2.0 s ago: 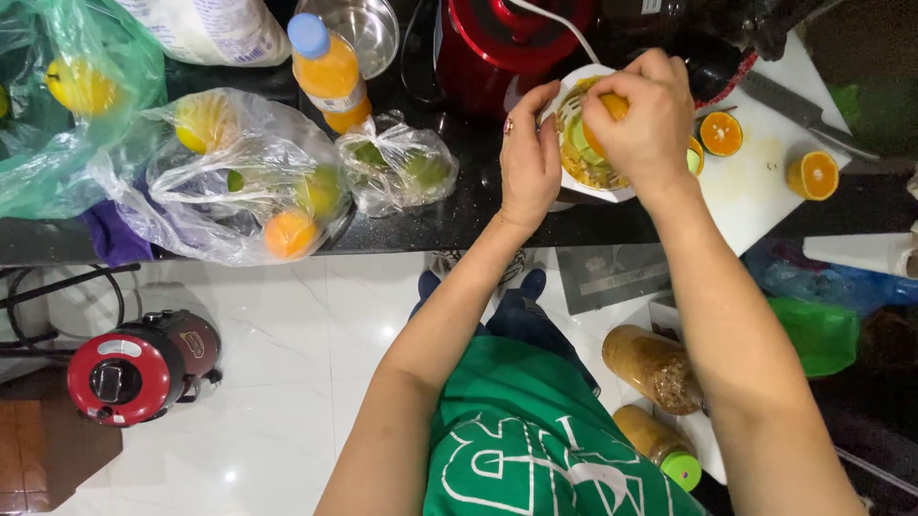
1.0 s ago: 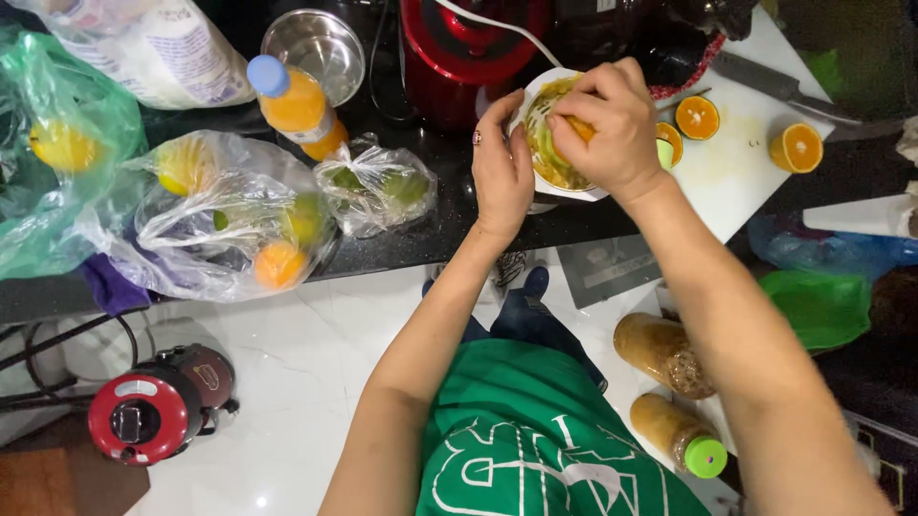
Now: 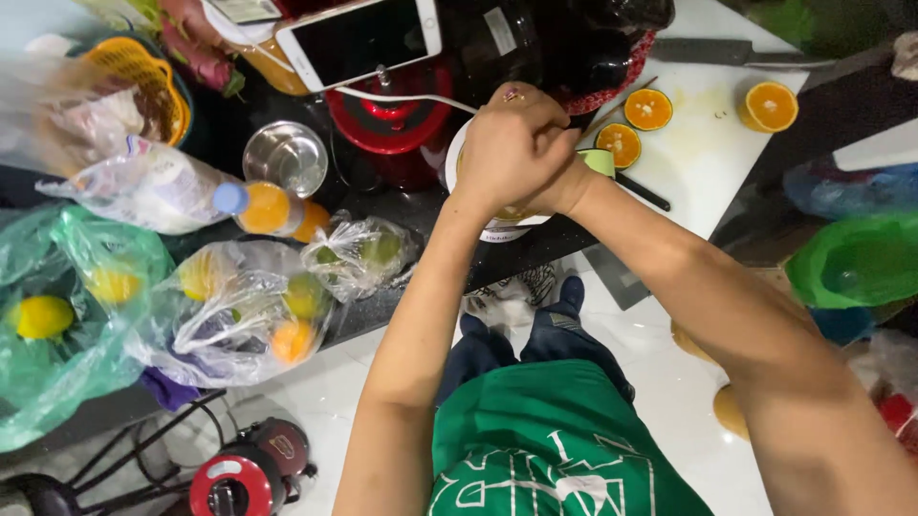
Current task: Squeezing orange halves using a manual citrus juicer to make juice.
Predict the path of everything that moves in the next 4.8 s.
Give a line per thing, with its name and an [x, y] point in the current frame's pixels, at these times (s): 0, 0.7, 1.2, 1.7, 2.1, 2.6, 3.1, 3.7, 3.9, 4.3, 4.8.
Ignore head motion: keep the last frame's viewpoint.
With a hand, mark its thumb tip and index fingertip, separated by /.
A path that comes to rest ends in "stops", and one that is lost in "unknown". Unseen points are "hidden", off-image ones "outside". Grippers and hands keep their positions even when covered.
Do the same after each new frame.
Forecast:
left hand: [570, 135]/[560, 125] [539, 138]/[537, 123] [549, 137]/[549, 125] [552, 133]/[553, 122] [555, 124]/[547, 113] [542, 112]/[521, 101] [553, 108]/[518, 93] [499, 101]/[466, 96] [506, 96]/[472, 87] [550, 87]/[521, 71] [542, 101]/[516, 80]
right hand: [494, 170]/[499, 114] [501, 174]/[508, 132] [490, 179]/[494, 143] [485, 182]/[487, 152] [505, 182]/[503, 156] [649, 127]/[641, 90] [614, 163]/[579, 122] [469, 164]/[429, 149] [479, 148]/[443, 127] [492, 151]/[471, 116] [493, 146]/[479, 99]

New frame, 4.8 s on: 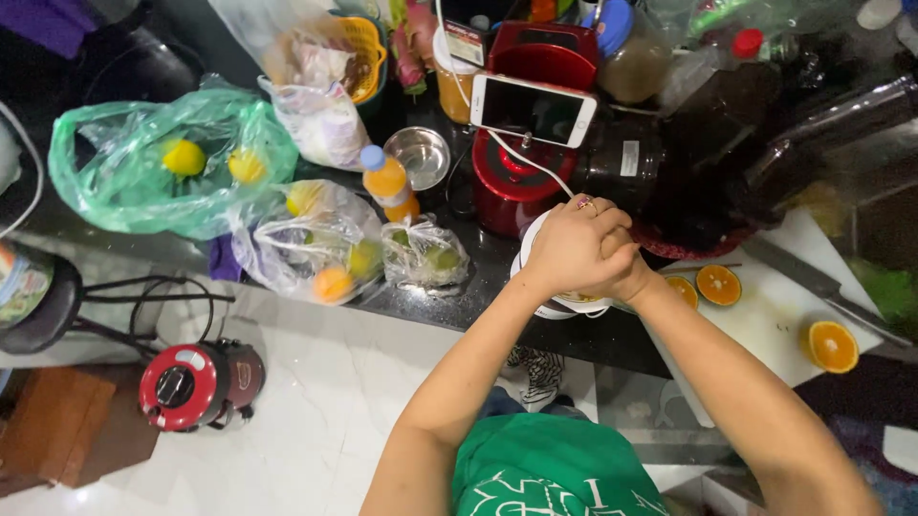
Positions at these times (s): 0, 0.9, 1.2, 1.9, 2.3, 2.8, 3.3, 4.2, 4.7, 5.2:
orange half: hidden hidden hidden hidden hidden [567, 251] [661, 244] hidden hidden hidden
left hand: [632, 252]/[621, 227] [615, 246]/[606, 221] [616, 249]/[607, 228] [614, 247]/[607, 228] [615, 251]/[608, 230] [561, 242]/[574, 213] [527, 294]/[502, 240] [566, 262]/[557, 210] [595, 260]/[603, 245] [594, 262]/[602, 249]
right hand: [574, 263]/[583, 223] [564, 270]/[563, 236] [559, 272]/[564, 239] [543, 273]/[547, 235] [542, 266]/[546, 223] [549, 247]/[554, 233] [708, 217]/[679, 214] [534, 239]/[543, 219] [555, 235]/[573, 209] [546, 234]/[568, 213]

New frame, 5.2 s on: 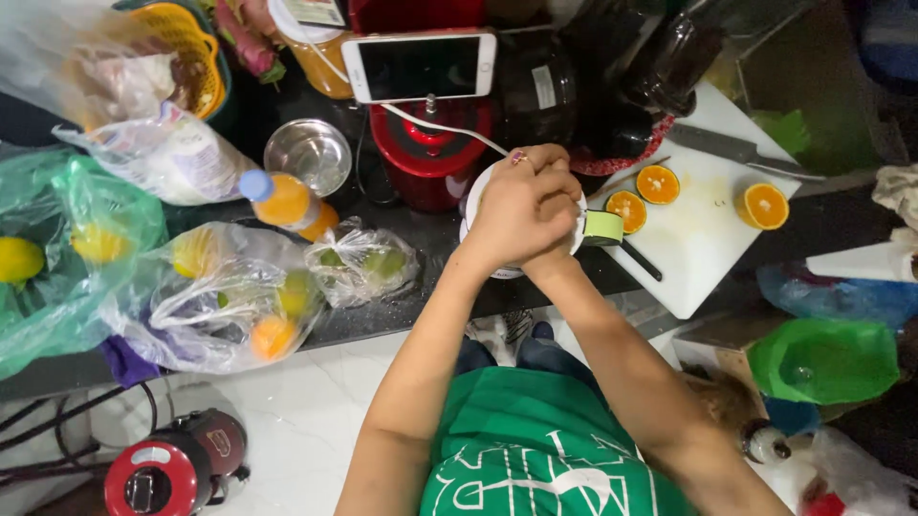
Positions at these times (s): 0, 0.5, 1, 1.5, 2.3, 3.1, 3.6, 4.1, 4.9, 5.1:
left hand: [568, 214]/[573, 196] [566, 216]/[571, 198] [570, 215]/[575, 198] [570, 214]/[574, 197] [570, 211]/[573, 193] [569, 199]/[573, 185] [570, 212]/[575, 189] [569, 202]/[566, 175] stops
right hand: [500, 193]/[516, 162] [498, 196]/[514, 169] [502, 197]/[518, 175] [502, 198]/[515, 177] [496, 199]/[512, 176] [491, 196]/[510, 173] [496, 192]/[515, 167] [491, 214]/[499, 179] stops

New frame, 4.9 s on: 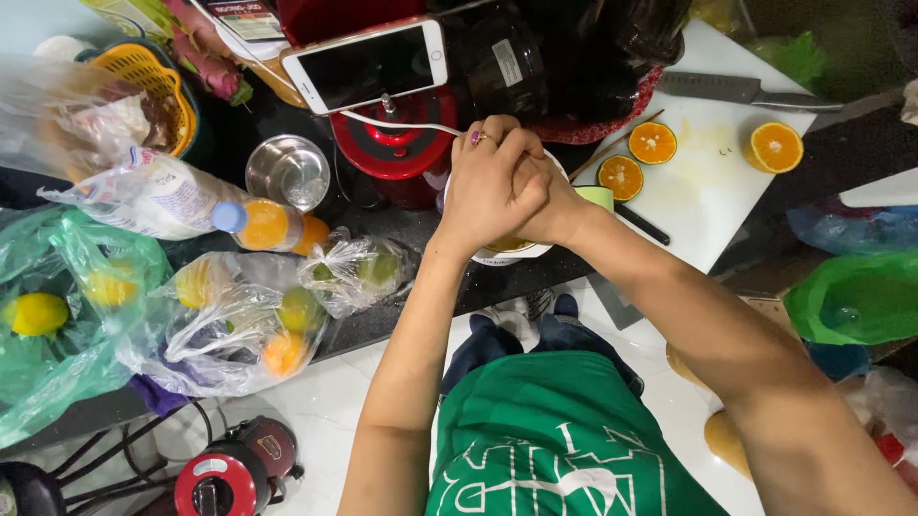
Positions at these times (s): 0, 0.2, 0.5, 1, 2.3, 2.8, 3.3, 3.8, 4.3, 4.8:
orange half: hidden hidden hidden hidden hidden [499, 184] [724, 178] [845, 261] outside hidden
orange half: [773, 148] [773, 148] [773, 148] [773, 148] [773, 148] [773, 148] [773, 148] [773, 148] [773, 148] [800, 143]
left hand: [541, 179]/[533, 150] [542, 181]/[535, 153] [539, 181]/[534, 155] [539, 183]/[535, 155] [543, 185]/[539, 154] [465, 250]/[438, 222] [525, 312]/[521, 290] [700, 286]/[725, 249] [770, 200]/[799, 136] [820, 171]/[821, 93]
right hand: [471, 212]/[466, 161] [472, 206]/[468, 157] [470, 205]/[466, 152] [471, 192]/[472, 157] [466, 188]/[468, 160] [484, 161]/[495, 157] [829, 143]/[763, 131] outside/[879, 242] outside outside/[881, 165]

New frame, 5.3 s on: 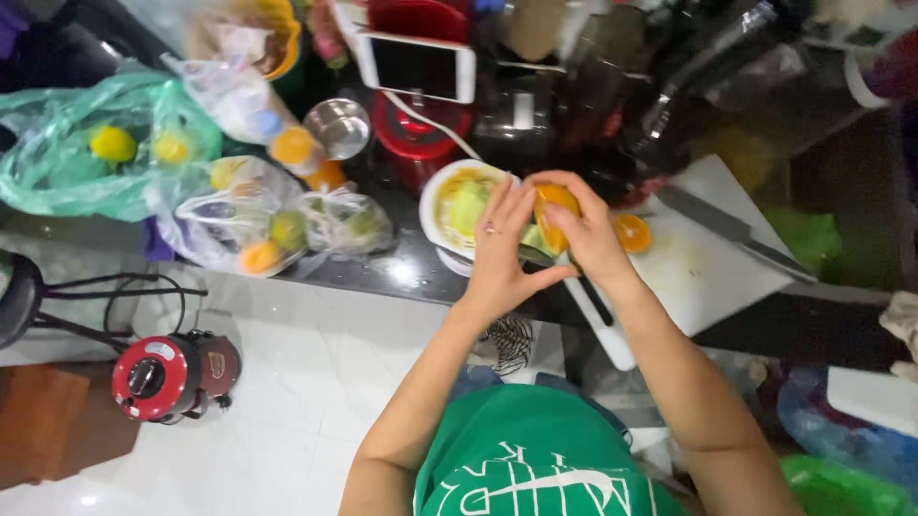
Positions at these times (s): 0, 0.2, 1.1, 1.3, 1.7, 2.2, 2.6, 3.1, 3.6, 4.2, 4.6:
orange half: [555, 212] [466, 195] hidden hidden hidden hidden hidden hidden hidden hidden hidden
left hand: [569, 271]/[528, 191] [443, 229]/[396, 172] [480, 193]/[481, 188] [475, 192]/[478, 187] [472, 193]/[478, 186] [465, 199]/[478, 178] [461, 199]/[478, 181] [461, 202]/[478, 188] [475, 199]/[483, 190] [472, 194]/[480, 192] [467, 198]/[481, 195]
right hand: [548, 207]/[542, 179] [453, 208]/[463, 170] [443, 195]/[448, 168] [443, 204]/[449, 171] [433, 210]/[439, 166] [439, 223]/[438, 197] [432, 217]/[436, 194] [428, 209]/[438, 188] [429, 207]/[438, 178] [417, 207]/[430, 178] [431, 220]/[442, 190]

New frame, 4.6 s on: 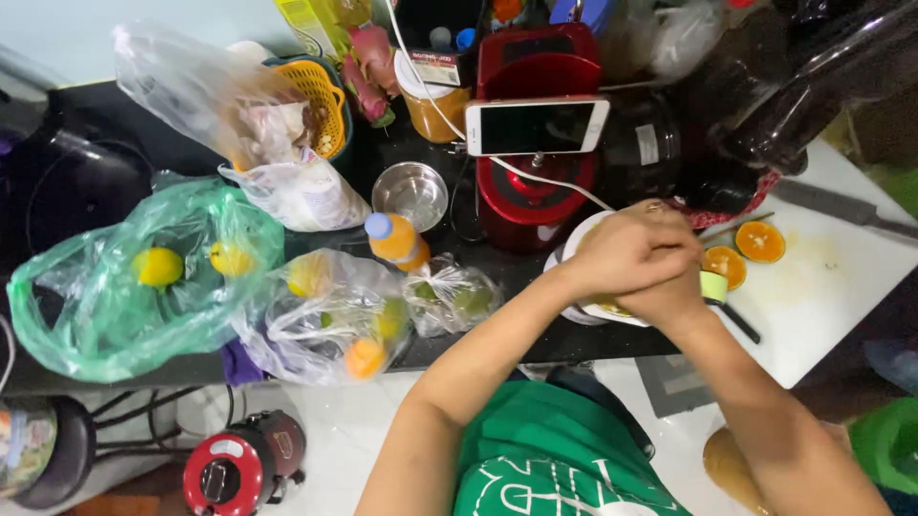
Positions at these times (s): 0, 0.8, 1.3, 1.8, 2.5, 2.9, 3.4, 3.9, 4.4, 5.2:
left hand: [685, 263]/[694, 254] [685, 293]/[695, 289] [672, 298]/[685, 292] [665, 301]/[680, 299] [652, 284]/[676, 270] [655, 283]/[672, 274] [656, 284]/[670, 277] stops
right hand: [597, 277]/[613, 244] [606, 282]/[621, 253] [597, 280]/[619, 253] [593, 283]/[615, 272] [596, 302]/[604, 272] [591, 308]/[599, 273] [582, 299]/[598, 280] [582, 298]/[597, 273] [586, 296]/[600, 275] [579, 291]/[594, 271]

